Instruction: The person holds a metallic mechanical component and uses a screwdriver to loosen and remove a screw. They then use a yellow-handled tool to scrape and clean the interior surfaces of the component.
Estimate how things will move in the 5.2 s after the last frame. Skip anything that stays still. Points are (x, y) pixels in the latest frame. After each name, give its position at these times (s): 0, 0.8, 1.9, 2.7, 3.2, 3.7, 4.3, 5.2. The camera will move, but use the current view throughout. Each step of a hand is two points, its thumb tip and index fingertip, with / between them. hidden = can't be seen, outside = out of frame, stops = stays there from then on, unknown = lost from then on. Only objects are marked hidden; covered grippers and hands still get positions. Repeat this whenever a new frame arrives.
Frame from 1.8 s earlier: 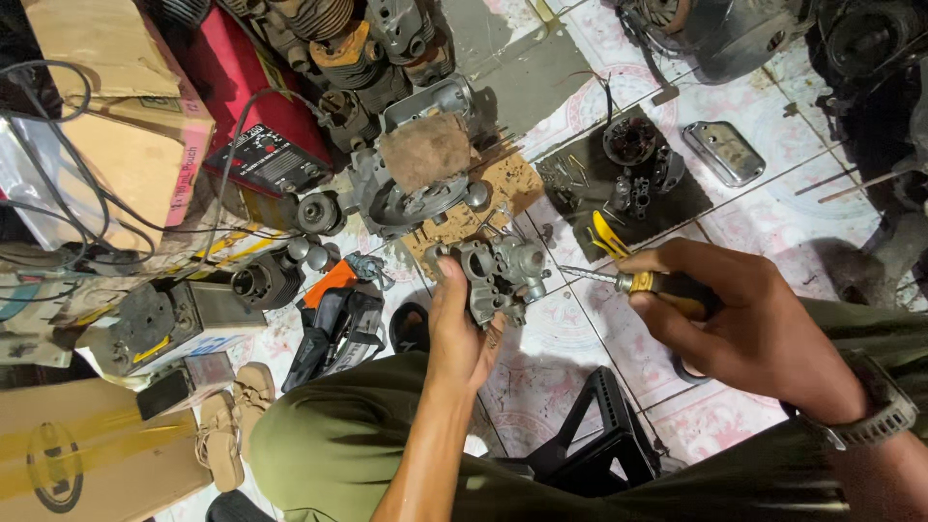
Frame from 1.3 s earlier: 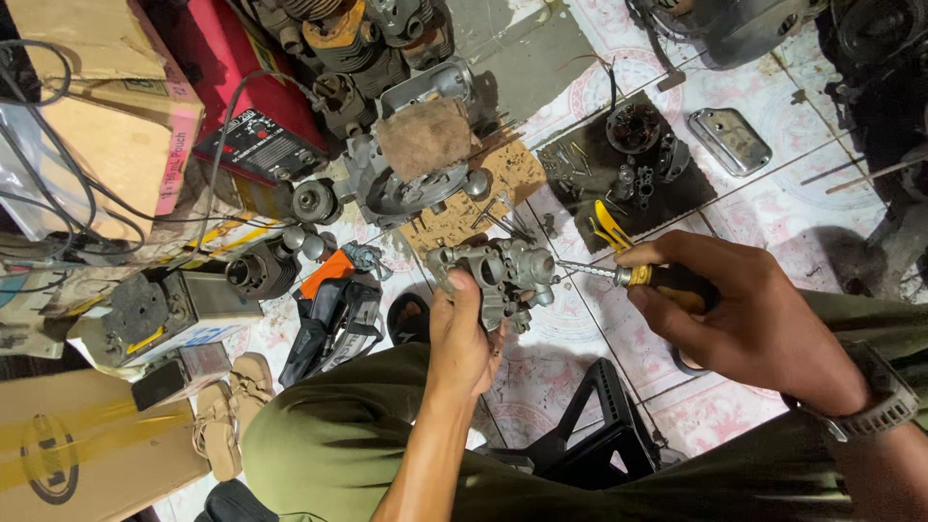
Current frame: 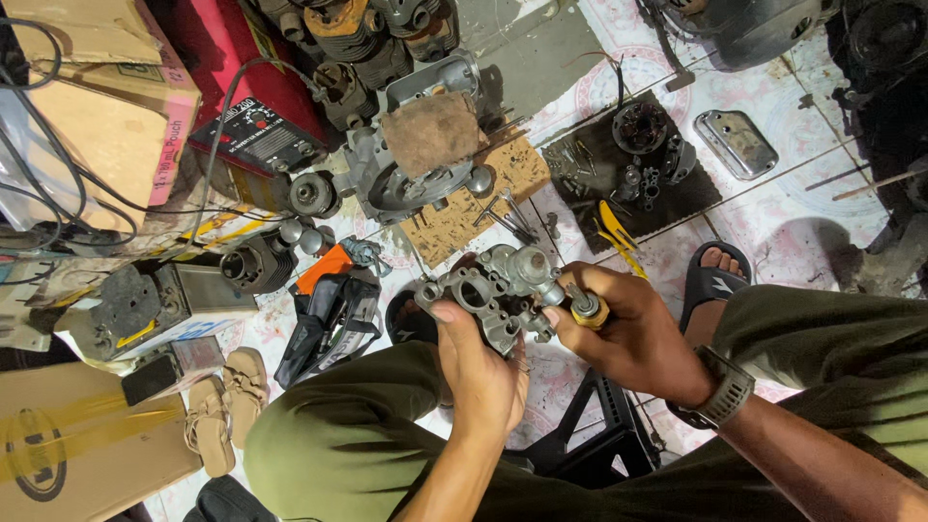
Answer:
grey metal carburetor with round cap: (493, 294) (495, 292) (487, 293) (496, 293) (490, 293) (484, 290) (543, 274) (565, 243)
screwdriver with black and amber handle: (586, 304) (602, 319) (627, 290) (637, 281) (654, 266) (721, 194) (731, 211) (664, 222)
small metal elbow fitting: (551, 293) (562, 304) (564, 286) (581, 314) (598, 292) (658, 245) hidden hidden
left hand: (437, 319)/(482, 274) (430, 299)/(505, 269) (420, 288)/(498, 262) (434, 285)/(511, 259) (425, 284)/(503, 254) (419, 288)/(494, 253) (493, 255)/(556, 249) (549, 230)/(554, 239)
right hand: (548, 321)/(567, 330) (552, 330)/(555, 323) (572, 327)/(573, 284) (593, 306)/(579, 293) (616, 308)/(587, 289) (680, 222)/(672, 215) (696, 208)/(702, 218) (639, 223)/(657, 226)

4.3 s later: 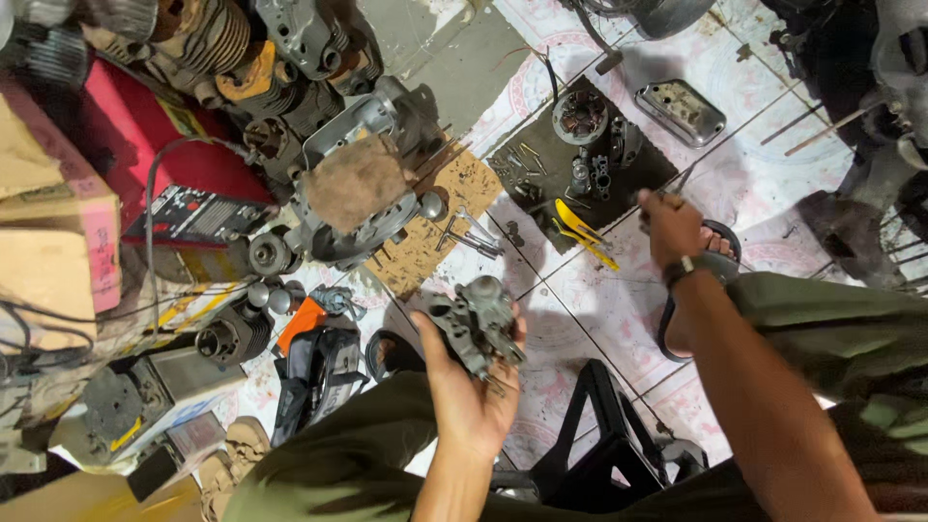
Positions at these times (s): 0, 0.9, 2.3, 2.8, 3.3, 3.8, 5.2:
grey metal carburetor with round cap: (476, 326) (503, 277) (643, 213) (647, 213) (648, 211) (648, 208) (508, 264)
screwdriver with black and amber handle: (676, 196) (622, 210) (679, 185) (676, 185) (674, 186) (676, 187) (663, 170)
left hand: (417, 322)/(487, 293) (480, 270)/(494, 273) (636, 203)/(619, 206) (636, 199)/(621, 203) (637, 197)/(619, 204) (643, 207)/(623, 218) (471, 265)/(471, 256)
right hand: (642, 199)/(649, 208) (597, 216)/(617, 215) (666, 191)/(680, 187) (663, 190)/(674, 182) (657, 194)/(667, 183) (662, 194)/(670, 186) (687, 168)/(625, 144)

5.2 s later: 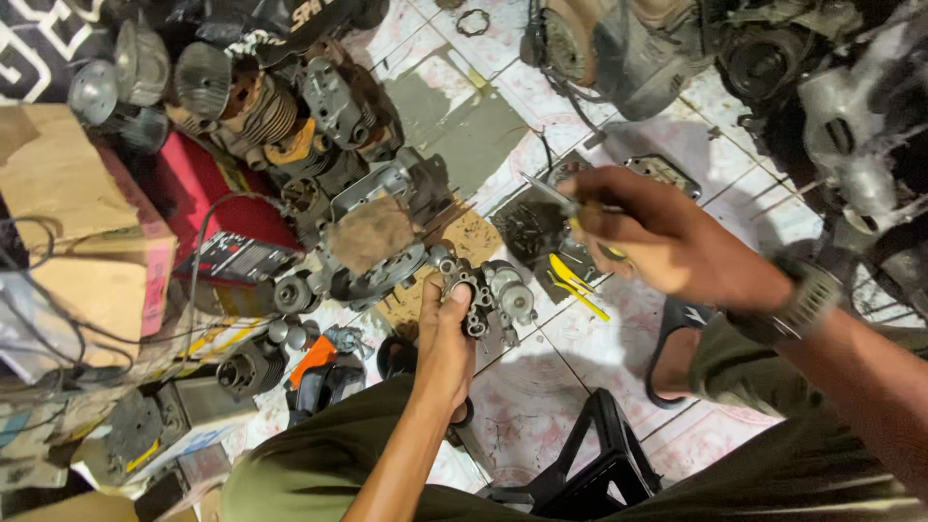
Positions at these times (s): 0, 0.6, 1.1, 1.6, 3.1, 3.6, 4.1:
grey metal carburetor with round cap: (487, 296) (445, 300) (432, 301) (433, 303) (446, 312) (472, 341) (467, 304)
screwdriver with black and amber handle: (587, 220) (568, 302) (556, 304) (558, 304) (569, 317) (562, 358) hidden
left hand: (456, 295)/(458, 289) (423, 314)/(406, 277) (434, 320)/(409, 302) (445, 322)/(416, 273) (463, 343)/(435, 288) (498, 360)/(463, 323) (449, 303)/(456, 319)
right hand: (601, 219)/(562, 202) (562, 333)/(544, 303) (546, 333)/(537, 305) (549, 332)/(536, 306) (551, 341)/(542, 319) (558, 365)/(546, 355) (588, 246)/(611, 237)

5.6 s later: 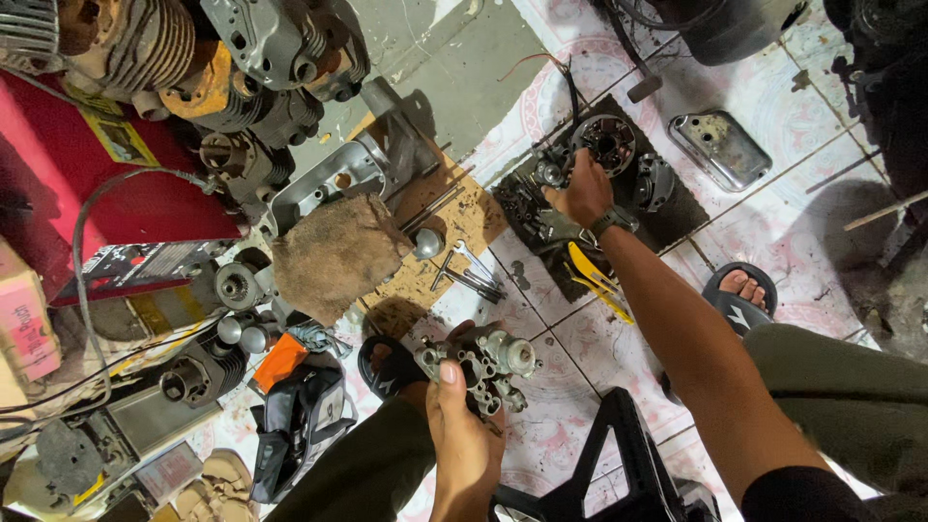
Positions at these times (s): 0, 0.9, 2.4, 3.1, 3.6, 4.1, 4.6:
grey metal carburetor with round cap: (481, 365) (494, 375) (500, 458) (500, 472) (507, 482) (509, 504) outside
dark metal carburetor body: (552, 167) (581, 206) (560, 211) stops
left hand: (446, 375)/(465, 353) (443, 380)/(473, 352) (423, 468)/(493, 397) (419, 479)/(494, 408) (404, 472)/(515, 409) (396, 487)/(517, 444) (391, 500)/(523, 457)
right hand: (540, 195)/(572, 168) (620, 230)/(614, 205) outside outside outside outside outside

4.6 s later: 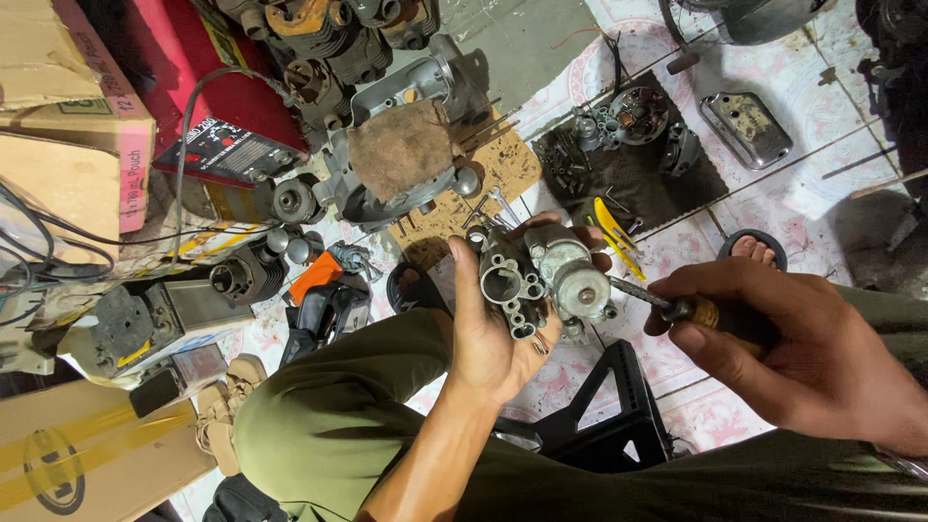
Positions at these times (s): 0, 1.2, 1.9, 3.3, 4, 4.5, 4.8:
grey metal carburetor with round cap: (539, 280) (544, 269) (521, 249) (526, 260) (517, 267) (517, 271) (505, 272)
screwdriver with black and amber handle: (693, 312) (682, 371) hidden (603, 319) stops
yellow-handled wire brush: (621, 252) (621, 252) (621, 252) (675, 229) (658, 265) (605, 302) (587, 319)
left hand: (452, 248)/(558, 229) (450, 250)/(552, 215) (468, 239)/(495, 217) (485, 257)/(508, 245) (505, 283)/(494, 247) (505, 273)/(501, 251) (490, 278)/(479, 254)
right hand: (687, 345)/(662, 299) (656, 391)/(672, 374) (595, 324)/(596, 308) (690, 264)/(671, 255) (692, 296)/(687, 263) (637, 321)/(631, 321) (620, 338)/(614, 341)

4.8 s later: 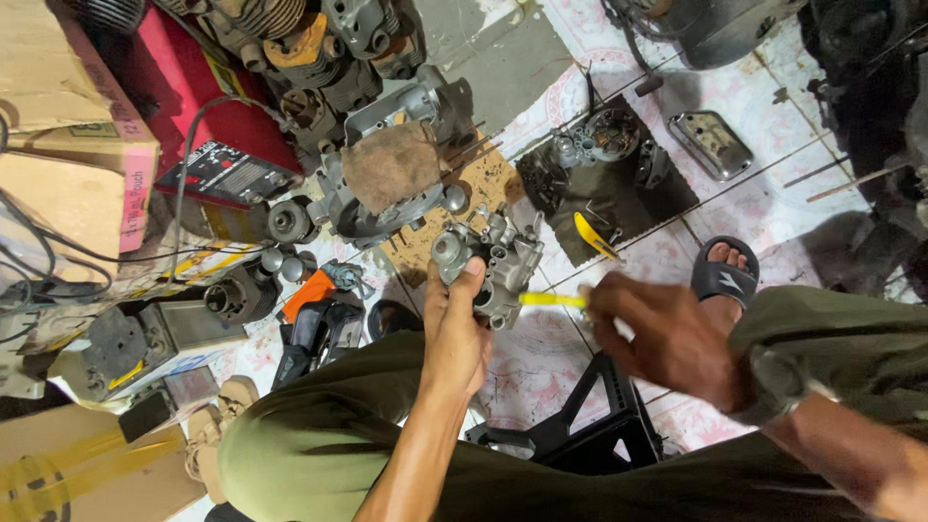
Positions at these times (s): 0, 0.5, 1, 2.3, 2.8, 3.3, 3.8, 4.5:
grey metal carburetor with round cap: (489, 265) (440, 299) (436, 300) (426, 302) (444, 308) (439, 320) (430, 343) (428, 344)
yellow-handled wire brush: (563, 300) (534, 309) (519, 300) (518, 324) (515, 292) (524, 297) (541, 298) (541, 298)
left hand: (475, 269)/(465, 251) (433, 310)/(419, 292) (439, 317)/(405, 291) (420, 310)/(398, 298) (460, 334)/(410, 305) (459, 350)/(407, 317) (439, 386)/(393, 327) (433, 383)/(396, 325)
right hand: (596, 323)/(591, 325) (558, 339)/(564, 341) (526, 342)/(520, 298) (540, 378)/(545, 366) (561, 316)/(532, 311) (568, 314)/(564, 327) (580, 320)/(557, 309) (579, 320)/(556, 310)

